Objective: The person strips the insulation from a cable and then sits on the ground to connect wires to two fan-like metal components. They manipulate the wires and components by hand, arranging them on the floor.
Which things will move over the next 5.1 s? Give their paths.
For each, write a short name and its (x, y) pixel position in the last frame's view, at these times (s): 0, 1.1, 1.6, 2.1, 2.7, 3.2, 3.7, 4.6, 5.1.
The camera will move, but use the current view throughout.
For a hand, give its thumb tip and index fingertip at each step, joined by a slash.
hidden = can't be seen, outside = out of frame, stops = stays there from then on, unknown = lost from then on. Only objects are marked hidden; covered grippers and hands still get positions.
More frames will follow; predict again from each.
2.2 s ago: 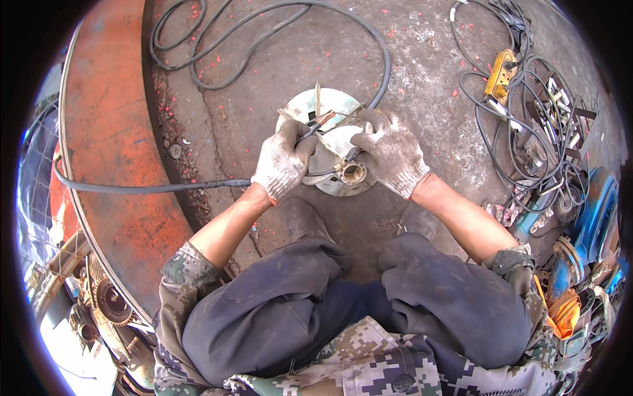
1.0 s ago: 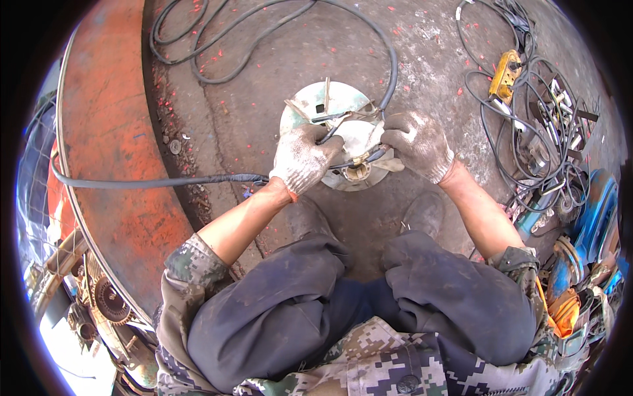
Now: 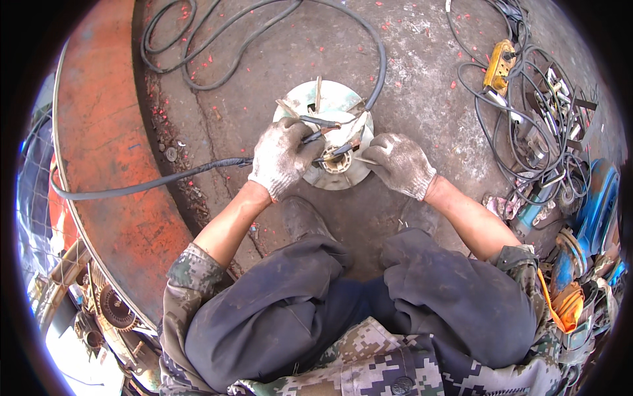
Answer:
white plastic fan impeller: (334, 150) (332, 149) (320, 143) (316, 136) (315, 129) stops
left hand: (319, 144)/(312, 137) (317, 167)/(319, 156) (329, 172)/(328, 166) (342, 177)/(340, 169) (341, 183)/(346, 174) (342, 188)/(350, 176) (338, 186)/(349, 174) (289, 129)/(283, 105) (298, 122)/(278, 96)
right hand: (370, 166)/(367, 158) (369, 163)/(373, 157) (357, 162)/(357, 136) (372, 161)/(358, 141) (376, 159)/(367, 147) (376, 165)/(366, 153) (380, 163)/(372, 154) (384, 153)/(382, 139) (384, 125)/(383, 103)

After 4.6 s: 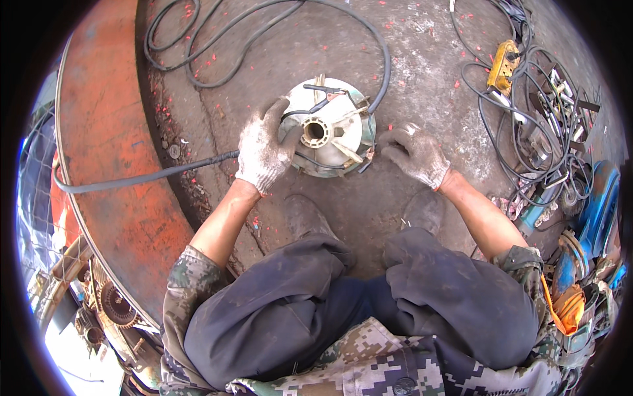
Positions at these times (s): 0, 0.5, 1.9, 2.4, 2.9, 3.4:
gray cable with taped split end: (178, 169) (178, 169) (178, 169) (174, 174) (167, 177) (163, 177)
left hand: (292, 127)/(286, 103) (301, 120)/(281, 94) (296, 102)/(282, 90) (287, 95)/(279, 81) (276, 94)/(274, 92) (271, 96)/(274, 97)
right hand: (386, 151)/(384, 138) (387, 124)/(386, 101) (378, 118)/(375, 96) (361, 120)/(354, 88) (359, 122)/(344, 88) (363, 125)/(345, 91)

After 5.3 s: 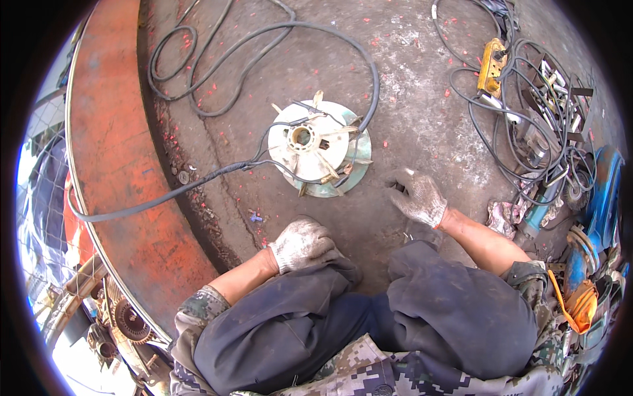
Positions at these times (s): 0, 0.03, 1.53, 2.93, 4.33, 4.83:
gray cable with taped split end: (178, 192) (178, 192) (178, 192) (186, 212) (185, 205) (185, 205)
left hand: (329, 254)/(329, 245) (331, 259)/(331, 251) (308, 177)/(307, 158) (119, 220)/(109, 227) (306, 200)/(314, 182) (315, 196)/(323, 185)
right hand: (391, 192)/(388, 181) (391, 201)/(389, 191) (387, 219)/(385, 209) stops

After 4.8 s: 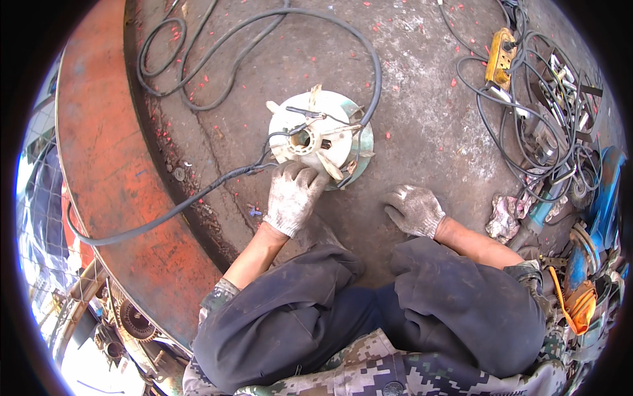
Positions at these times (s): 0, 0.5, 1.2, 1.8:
left hand: (314, 190)/(323, 178) (315, 188)/(324, 171) (344, 234)/(343, 224) (347, 232)/(342, 225)
right hand: (389, 210)/(387, 200) (390, 209)/(386, 199) (391, 210)/(388, 201) (387, 223)/(384, 207)

